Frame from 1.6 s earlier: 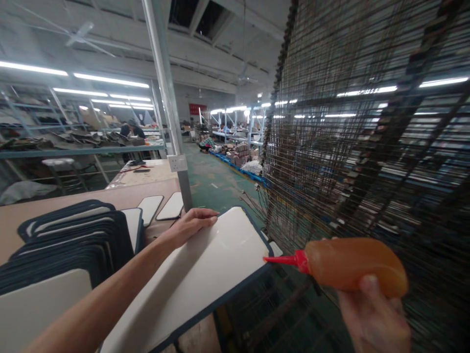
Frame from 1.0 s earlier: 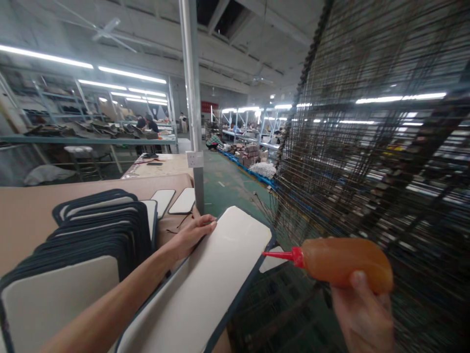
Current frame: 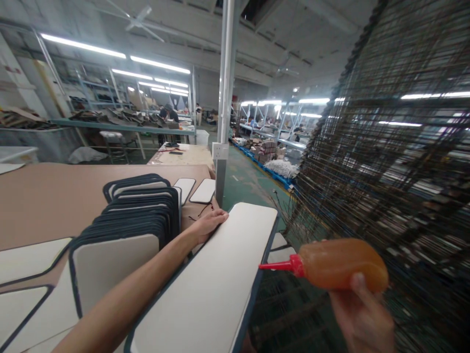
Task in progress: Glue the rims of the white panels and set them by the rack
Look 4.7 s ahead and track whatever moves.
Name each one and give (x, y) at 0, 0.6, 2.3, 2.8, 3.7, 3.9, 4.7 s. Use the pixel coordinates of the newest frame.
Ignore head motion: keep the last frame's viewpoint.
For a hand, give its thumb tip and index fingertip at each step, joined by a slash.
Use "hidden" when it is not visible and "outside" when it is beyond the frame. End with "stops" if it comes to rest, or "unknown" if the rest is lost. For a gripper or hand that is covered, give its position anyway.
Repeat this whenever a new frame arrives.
amber glue bottle with red nozzle: (338, 265) (344, 276) (365, 314) (334, 304) (306, 262) (305, 258) (297, 277)
white panel with dark rim: (217, 275) (226, 266) hidden hidden (269, 232) (269, 238) hidden
left hand: (234, 216)/(226, 218) (235, 209)/(232, 210) unknown
right hand: (349, 265)/(350, 252) (362, 278)/(357, 257) (355, 316)/(371, 299) (326, 314)/(340, 307) (320, 262)/(305, 251) (319, 261)/(305, 253) (318, 278)/(304, 268)

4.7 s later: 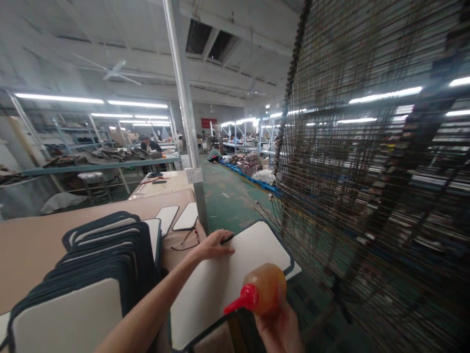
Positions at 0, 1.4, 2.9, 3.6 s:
amber glue bottle with red nozzle: (263, 289) (376, 260) (388, 281) (334, 273)
white panel with dark rim: hidden (231, 305) (223, 290) (210, 290)
right hand: (280, 285)/(270, 277) (402, 262)/(381, 234) (393, 286)/(400, 269) (333, 279)/(339, 275)

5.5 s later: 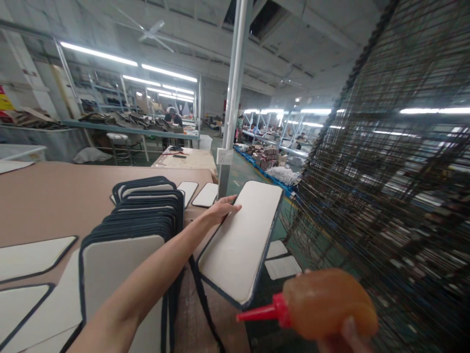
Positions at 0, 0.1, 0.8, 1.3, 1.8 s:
amber glue bottle with red nozzle: (323, 305) (340, 271) (291, 287) (288, 277) (292, 260)
white panel with dark rim: (242, 240) (242, 249) (241, 255) (237, 255) (234, 258)
left hand: (246, 210)/(245, 198) (248, 214)/(244, 201) (242, 230)/(244, 210) (239, 228)/(240, 209) (238, 230)/(242, 208)
right hand: (340, 295)/(333, 277) (348, 277)/(348, 262) (308, 286)/(314, 272) (304, 272)/(310, 256) (296, 267)/(309, 252)

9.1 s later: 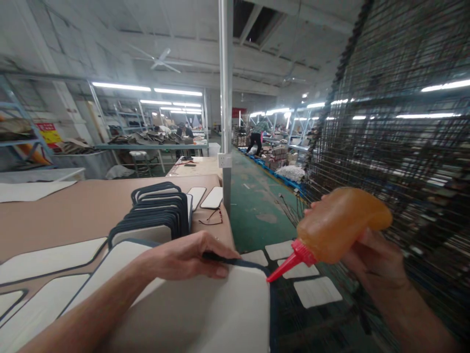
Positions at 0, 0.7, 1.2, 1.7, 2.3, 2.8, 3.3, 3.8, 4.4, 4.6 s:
amber glue bottle with red nozzle: (339, 226) (340, 237) (324, 244) (326, 255) (362, 266) (402, 279) (373, 262) (347, 263) (338, 260) (333, 265)
white panel with dark rim: (198, 314) (187, 318) (177, 316) (171, 311) (189, 285) (229, 261) (234, 259) (222, 262) (215, 264) (214, 265)
left hand: (231, 279)/(244, 272) (219, 268)/(229, 268) (209, 259)/(223, 258) (207, 251)/(221, 247) (217, 232)/(230, 227) (244, 223)/(249, 221) (242, 219)/(240, 218) (234, 217)/(233, 218) (232, 215)/(231, 215) (233, 214)/(231, 214)
right hand: (359, 223)/(341, 196) (354, 235)/(348, 211) (342, 244)/(328, 216) (344, 255)/(325, 227) (372, 267)/(369, 240) (423, 286)/(432, 269) (385, 268)/(394, 256) (361, 265)/(370, 248) (348, 261)/(362, 244) (347, 267)/(354, 248)

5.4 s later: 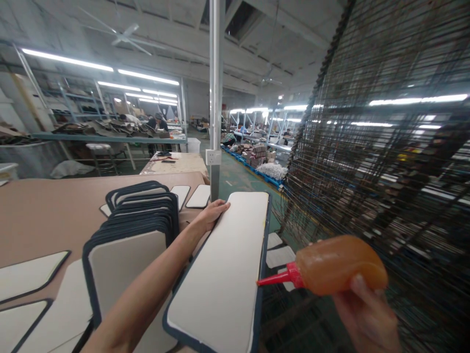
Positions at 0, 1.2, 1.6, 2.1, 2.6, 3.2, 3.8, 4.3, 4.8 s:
amber glue bottle with red nozzle: (338, 266) (351, 291) (324, 274) (292, 259) (300, 261) (312, 272) (379, 234) (426, 244) (465, 274)
white panel with dark rim: (226, 265) (229, 236) (237, 222) (258, 227) (264, 236) (249, 254) (246, 262) (269, 272) (288, 273)
left hand: (235, 203)/(228, 206) (210, 201)/(209, 202) (208, 199)/(209, 199) (243, 226)/(252, 230) (255, 254)/(254, 237) (268, 221)/(267, 222) (256, 230)/(259, 214) (286, 244)/(293, 246) (304, 243)/(313, 245)
right hand: (350, 268)/(349, 246) (344, 297)/(362, 305) (343, 272)/(337, 266) (307, 263)/(295, 252) (318, 261)/(304, 251) (333, 273)/(311, 261) (401, 233)/(396, 221) (455, 251)/(437, 227) outside

